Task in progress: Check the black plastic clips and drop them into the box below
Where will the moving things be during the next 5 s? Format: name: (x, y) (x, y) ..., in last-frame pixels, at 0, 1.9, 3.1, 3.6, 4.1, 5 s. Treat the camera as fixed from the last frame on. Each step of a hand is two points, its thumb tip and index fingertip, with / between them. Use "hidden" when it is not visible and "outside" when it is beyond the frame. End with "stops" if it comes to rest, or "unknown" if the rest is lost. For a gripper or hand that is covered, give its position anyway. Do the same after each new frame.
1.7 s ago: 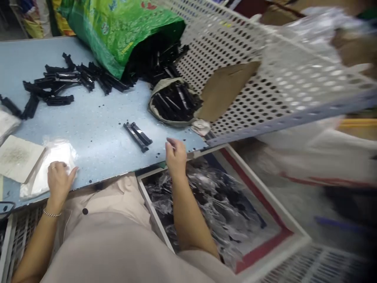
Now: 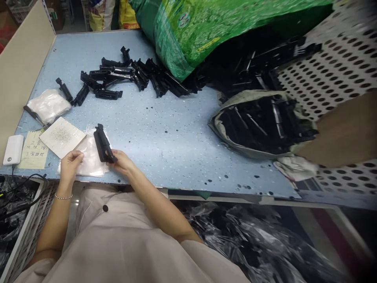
black plastic clip: hidden hidden (153, 148) (144, 140) (133, 159) (141, 151)
left hand: (84, 155)/(82, 154) (95, 130)/(93, 119) (154, 114)/(158, 106) (146, 140)/(138, 130) (138, 151)/(135, 152) (142, 142)/(138, 144)

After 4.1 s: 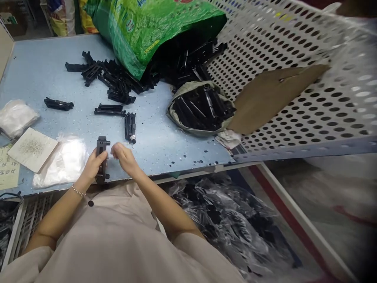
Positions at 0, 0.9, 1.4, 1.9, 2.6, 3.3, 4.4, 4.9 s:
black plastic clip: (102, 160) (106, 150) (114, 153) (123, 145) stops
black plastic clip: (130, 127) (130, 127) (132, 127) (112, 142) (104, 160) stops
black plastic clip: (110, 110) (110, 110) (110, 110) (110, 110) (107, 108) (88, 139) (99, 153) (99, 153)
black plastic clip: (121, 97) (121, 97) (121, 97) (121, 97) (121, 97) (121, 97) (102, 139) (92, 145)
left hand: (107, 151)/(106, 152) (108, 142)/(107, 144) (114, 144)/(110, 134) (108, 136)/(113, 139) (102, 146)/(98, 137) (91, 132)/(93, 129) (105, 131)/(106, 130) (91, 135)/(89, 132)
right hand: (113, 146)/(111, 156) (108, 174)/(111, 170) (130, 128)/(130, 124) (121, 131)/(118, 143) (110, 116)/(114, 108) (99, 145)/(101, 148) (111, 128)/(108, 128) (93, 165)/(98, 162)

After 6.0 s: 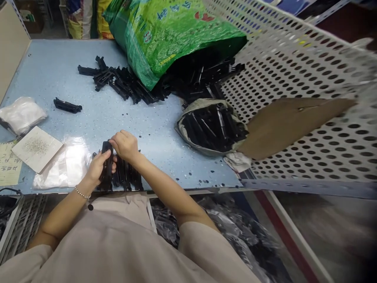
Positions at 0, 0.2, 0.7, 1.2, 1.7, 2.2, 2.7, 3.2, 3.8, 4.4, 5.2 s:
black plastic clip: (135, 177) (135, 177) (135, 177) (135, 177) (135, 177) (135, 177) (135, 177) (144, 167) (168, 163) stops
black plastic clip: (108, 168) (108, 168) (108, 168) (108, 168) (108, 168) (108, 168) (108, 168) (108, 168) (117, 180) (78, 155) (83, 183)
black plastic clip: (107, 164) (95, 158) (83, 153) (77, 147) (79, 152) (96, 169) (97, 171) (98, 174) stops
black plastic clip: (68, 106) (68, 106) (68, 106) (68, 106) (68, 106) (66, 109) (83, 146) (92, 123) (95, 126) stops
left hand: (111, 150)/(113, 154) (98, 145)/(102, 150) (87, 143)/(83, 141) (88, 148)/(69, 136) (82, 150)/(78, 142) (98, 161)/(96, 152) (88, 145)/(88, 137) (93, 133)/(88, 118) (87, 165)/(82, 163) (82, 162)/(80, 163) (72, 167)/(73, 153)
right hand: (109, 140)/(112, 142) (101, 167)/(104, 160) (90, 171)/(94, 168) (98, 158)/(99, 170) (91, 157)/(94, 162) (76, 117)/(72, 109) (98, 164)/(98, 162) (127, 163)/(127, 150) (118, 163)/(109, 158) (102, 153)/(97, 153) (96, 190)/(90, 176)

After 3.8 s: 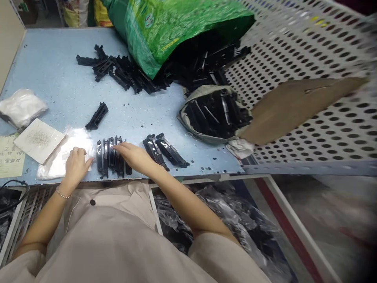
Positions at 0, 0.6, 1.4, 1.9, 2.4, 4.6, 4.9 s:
black plastic clip: (124, 160) (107, 132) (96, 171) (169, 155) hidden hidden hidden
black plastic clip: (103, 157) (103, 157) (103, 157) (103, 157) (103, 157) (103, 157) (130, 159)
clear plastic bag: hidden (75, 153) (78, 148) (168, 142) hidden hidden hidden
left hand: (90, 156)/(85, 154) (85, 152)/(83, 153) (75, 157)/(76, 143) (101, 173)/(106, 159) (81, 158)/(83, 160) (83, 159)/(82, 160) (79, 158)/(78, 159)
right hand: (121, 152)/(112, 147) (105, 141)/(100, 142) (100, 177)/(94, 165) (174, 157)/(169, 154) (258, 190)/(254, 186) (247, 184)/(249, 190) (131, 165)/(135, 160)

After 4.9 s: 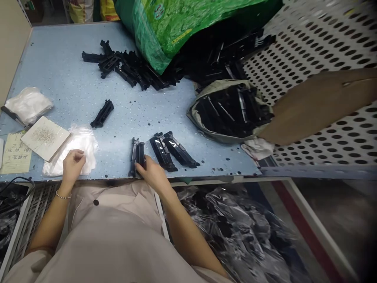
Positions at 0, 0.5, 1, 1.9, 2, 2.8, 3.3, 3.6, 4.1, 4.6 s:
black plastic clip: (163, 153) (163, 153) (163, 153) (163, 153) (163, 153) (134, 152) (93, 146) (98, 141) (90, 161) (252, 195)
black plastic clip: (137, 157) (99, 151) (110, 168) (229, 182) (264, 206) hidden hidden hidden hidden hidden
clear plastic bag: hidden (78, 151) (95, 151) (239, 168) (282, 203) hidden hidden hidden hidden hidden
clear plastic bag: hidden hidden hidden hidden hidden hidden hidden (77, 153) (82, 150) (269, 190)
left hand: (84, 156)/(83, 157) (75, 157)/(78, 147) (88, 169)/(92, 159) (104, 176)/(110, 166) (94, 165)/(96, 156) (80, 155)/(78, 156) (81, 156)/(79, 156) (71, 157)/(72, 155) (82, 171)/(88, 158) (98, 161)/(97, 152)
right hand: (137, 164)/(141, 158) (102, 158)/(101, 156) (110, 168)/(105, 170) (224, 179)/(222, 180) (268, 200)/(264, 204) (141, 146)/(136, 145) (94, 154)/(90, 157) (101, 149)/(99, 152) (94, 167)/(92, 166) (257, 188)/(250, 175)

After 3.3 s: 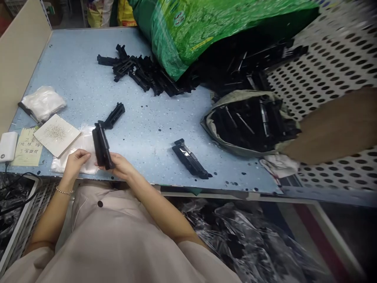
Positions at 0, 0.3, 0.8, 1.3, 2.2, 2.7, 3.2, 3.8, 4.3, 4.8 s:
black plastic clip: (191, 160) (191, 160) (191, 160) (191, 160) (175, 142) (139, 147) (95, 163) (242, 205) hidden hidden
black plastic clip: (103, 146) (108, 142) (98, 161) (270, 214) hidden hidden hidden hidden hidden hidden
clear plastic bag: hidden (85, 151) (92, 149) (291, 211) hidden hidden hidden hidden hidden hidden
clear plastic bag: hidden hidden hidden hidden hidden (88, 150) (90, 147) (250, 197) hidden hidden
left hand: (90, 154)/(87, 155) (80, 155)/(81, 153) (90, 169)/(97, 157) (106, 161)/(106, 152) (87, 154)/(85, 153) (89, 156)/(94, 153) (81, 163)/(84, 148) (112, 168)/(118, 159) (90, 155)/(91, 158) (84, 154)/(82, 154)
right hand: (103, 154)/(99, 156) (110, 150)/(108, 153) (102, 167)/(100, 166) (277, 208)/(270, 192) (170, 137)/(174, 140) (143, 156)/(143, 148) (100, 168)/(97, 166) (222, 186)/(222, 186) (229, 160)/(228, 158) (114, 121)/(114, 122)

